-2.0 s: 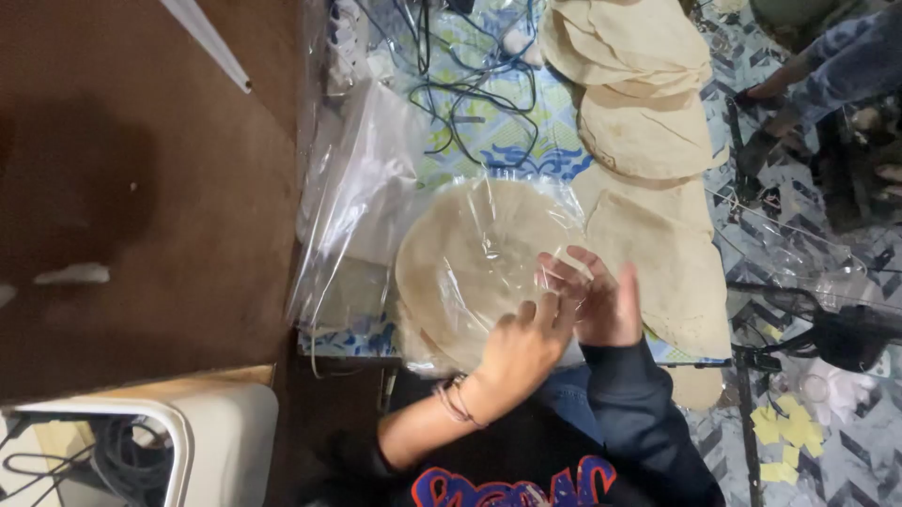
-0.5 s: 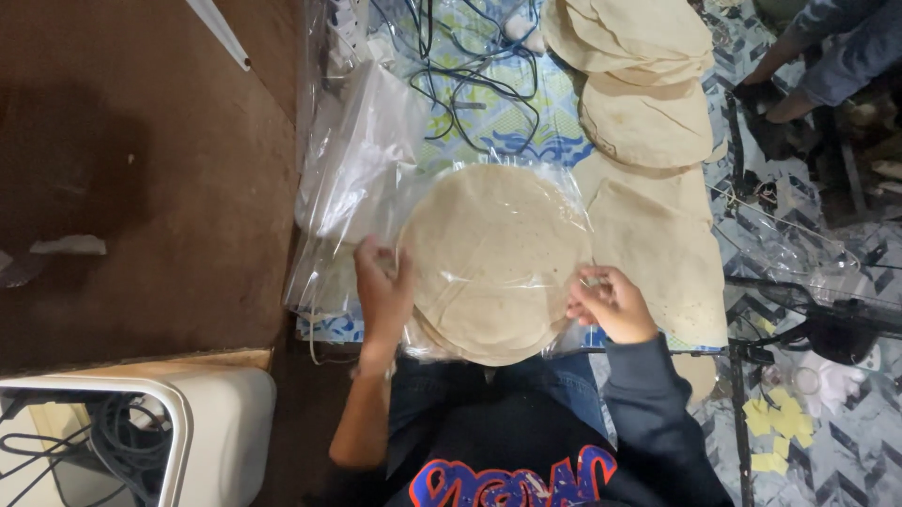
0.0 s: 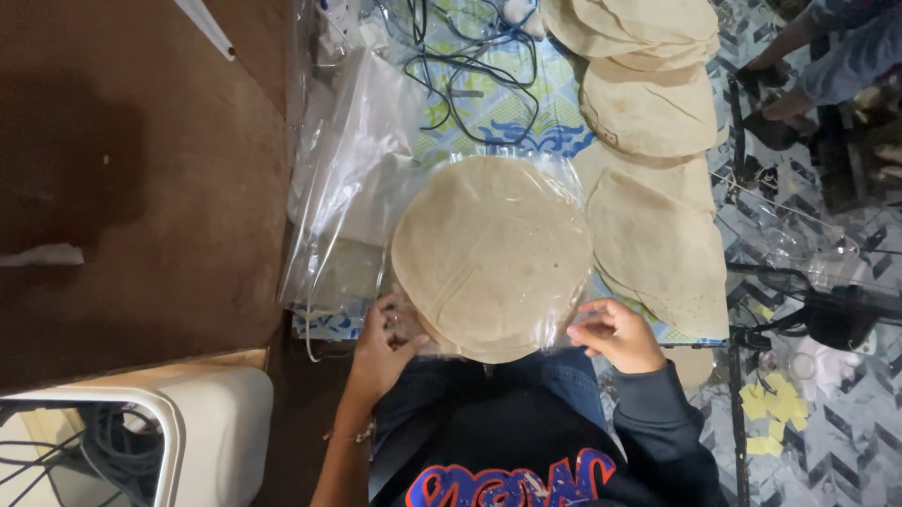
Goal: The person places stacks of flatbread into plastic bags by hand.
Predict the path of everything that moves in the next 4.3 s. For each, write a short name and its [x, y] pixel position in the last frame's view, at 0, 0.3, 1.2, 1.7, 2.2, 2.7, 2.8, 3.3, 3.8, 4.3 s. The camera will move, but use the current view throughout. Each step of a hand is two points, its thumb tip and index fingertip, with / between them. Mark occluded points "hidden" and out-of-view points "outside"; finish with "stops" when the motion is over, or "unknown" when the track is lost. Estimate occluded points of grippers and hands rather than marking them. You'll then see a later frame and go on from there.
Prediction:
round flatbread with many brown spots: [658, 251] [660, 256] [774, 255] [690, 304] [475, 335] [420, 380] [437, 378] [491, 307] [496, 248] [492, 248]
round flatbread with a few brown spots: hidden hidden [870, 269] [799, 361] [877, 401] [642, 252] stops
left hand: [426, 338]/[396, 296] [383, 307]/[353, 280] [711, 438]/[686, 307] [675, 344]/[659, 345] [372, 278]/[398, 253] [349, 334]/[382, 302] [402, 336]/[430, 309] [416, 233]/[434, 229] [411, 256]/[398, 233] [373, 263]/[351, 231]
right hand: [575, 330]/[580, 313] [606, 257]/[615, 249] [887, 291]/[876, 240] [782, 344]/[758, 317] [832, 240]/[810, 217] [637, 245]/[643, 234] [645, 267]/[654, 248] [590, 252]/[587, 251] [578, 254]/[587, 241] [589, 283]/[631, 249]

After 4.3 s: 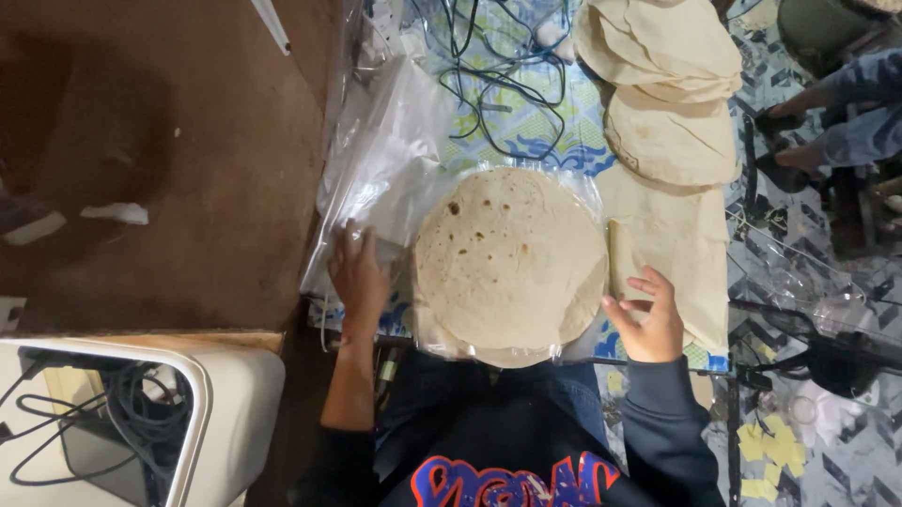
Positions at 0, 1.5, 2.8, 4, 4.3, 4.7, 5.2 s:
clear plastic sheet: [378, 176] [609, 283] [597, 372] [667, 291] [673, 310] [665, 307] [556, 242]
clear plastic sheet: hidden [606, 278] [592, 365] [412, 244] [371, 143] [384, 146] [384, 146]
left hand: [390, 263]/[373, 230] [344, 171]/[332, 153] [561, 342]/[566, 312] [319, 197]/[311, 186] [329, 179]/[332, 166] [393, 224]/[387, 202] [468, 270]/[468, 267]
right hand: [602, 301]/[646, 271] [687, 290]/[671, 296] [626, 352]/[618, 342] [773, 316]/[766, 354] [734, 305]/[722, 326] [701, 331]/[660, 310] [669, 266]/[654, 281]

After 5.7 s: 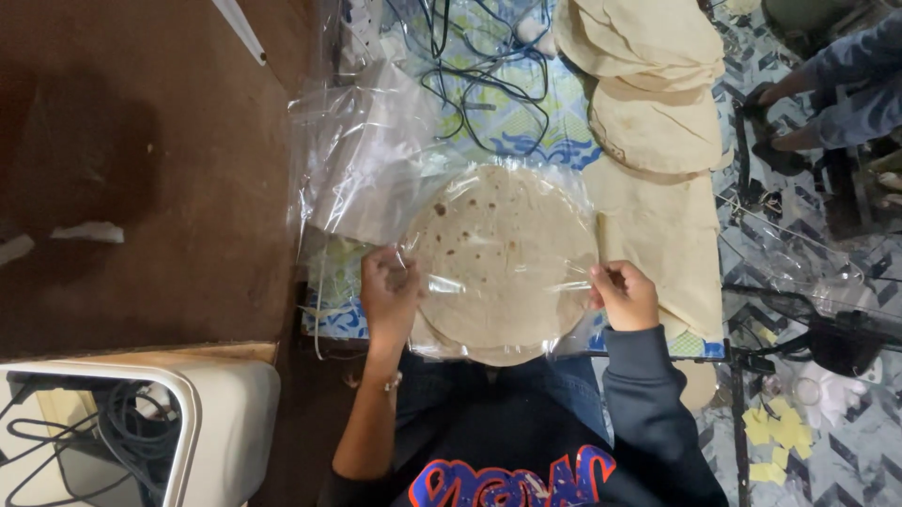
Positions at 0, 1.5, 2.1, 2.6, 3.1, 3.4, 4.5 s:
round flatbread with a few brown spots: [665, 268] [583, 389] [509, 267] [504, 269] stops
clear plastic sheet: [361, 155] [361, 155] [361, 155] [361, 155] [361, 155] [361, 155] [306, 117]
left hand: [417, 266]/[396, 251] [548, 421]/[552, 343] [438, 263]/[425, 236] [427, 268]/[406, 236] [425, 274]/[434, 240] [441, 298]/[403, 253] [270, 108]/[266, 99]
right hand: [594, 268]/[594, 273] [677, 413]/[722, 397] [571, 272]/[591, 238] [576, 276]/[584, 247] [579, 236]/[590, 235] [574, 286]/[617, 241] [632, 289]/[662, 265]

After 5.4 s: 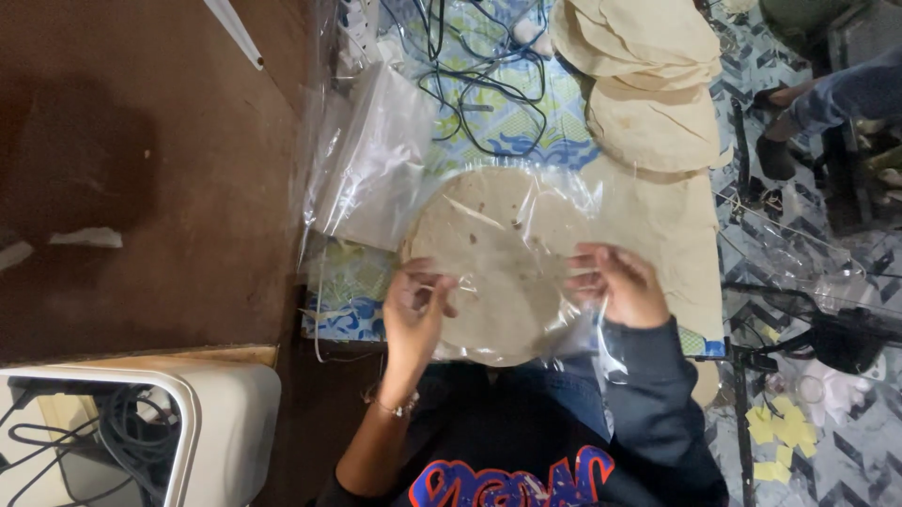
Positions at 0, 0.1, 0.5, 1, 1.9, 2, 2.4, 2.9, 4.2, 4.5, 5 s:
clear plastic sheet: [514, 268] [508, 252] [501, 257] [498, 260] [499, 261] [499, 261] [499, 261] [499, 261] hidden hidden hidden
round flatbread with orange spots: [662, 239] [662, 239] [662, 239] [662, 239] [663, 242] [661, 236] [673, 175] hidden [507, 259] [509, 264] [502, 258]
left hand: [451, 285]/[440, 267] [437, 273]/[411, 254] [426, 273]/[394, 256] [411, 302]/[390, 291] [380, 300]/[370, 288] [372, 304]/[362, 290] [361, 301]/[354, 288] [502, 343]/[479, 274] [432, 284]/[392, 253] [432, 271]/[426, 248] [381, 224]/[366, 203]
right hand: [609, 256]/[582, 252] [601, 237]/[586, 238] [587, 235]/[593, 249] [591, 295]/[604, 276] [597, 245]/[600, 237] [646, 217]/[649, 221] [724, 169]/[726, 170] unknown

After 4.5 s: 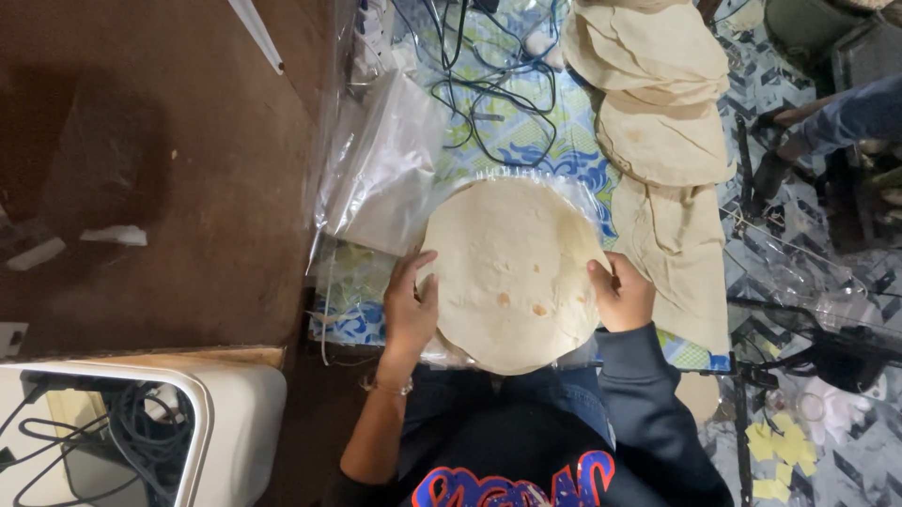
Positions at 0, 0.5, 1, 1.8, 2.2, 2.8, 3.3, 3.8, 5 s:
clear plastic sheet: hidden [378, 164] [363, 135] [524, 270] [550, 291] [636, 314] [711, 275] [669, 298] [504, 269]
clear plastic sheet: hidden hidden [368, 143] [518, 270] [385, 212] [378, 158] stops
left hand: [436, 279]/[431, 256] [386, 231]/[373, 209] [387, 202]/[388, 179] [538, 313]/[519, 308] [270, 173]/[289, 171] [350, 200]/[332, 165] [421, 223]/[422, 202] [429, 236]/[431, 220] [422, 317]/[419, 314]
right hand: [589, 264]/[599, 261] [616, 286]/[640, 270] [625, 294]/[630, 279] [570, 303]/[568, 285] [658, 297]/[659, 293] [700, 318]/[699, 308] [732, 341]/[735, 342] [707, 358]/[705, 357] [589, 300]/[596, 288]

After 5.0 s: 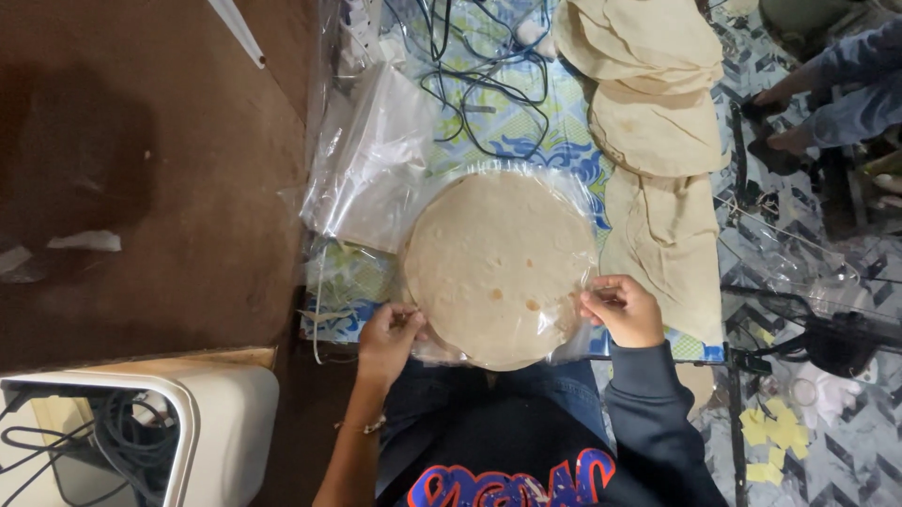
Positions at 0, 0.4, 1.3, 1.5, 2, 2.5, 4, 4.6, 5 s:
bunch of torn, folded flatbread: [662, 251] [662, 251] [662, 251] [662, 251] [662, 251] [663, 249] [690, 227] [795, 251] outside
left hand: [418, 316]/[415, 313] [412, 333]/[394, 310] [726, 487]/[699, 485] outside [640, 477]/[645, 480] [608, 443]/[615, 444] [660, 222]/[647, 227] [696, 223]/[690, 218] [791, 216]/[766, 216]
right hand: [587, 297]/[594, 285] [621, 270]/[639, 266] [655, 215]/[711, 230] [675, 215]/[724, 238] [598, 214]/[669, 196] [635, 209]/[650, 194] [698, 296]/[689, 294] [805, 316]/[770, 257] [842, 302]/[868, 249]

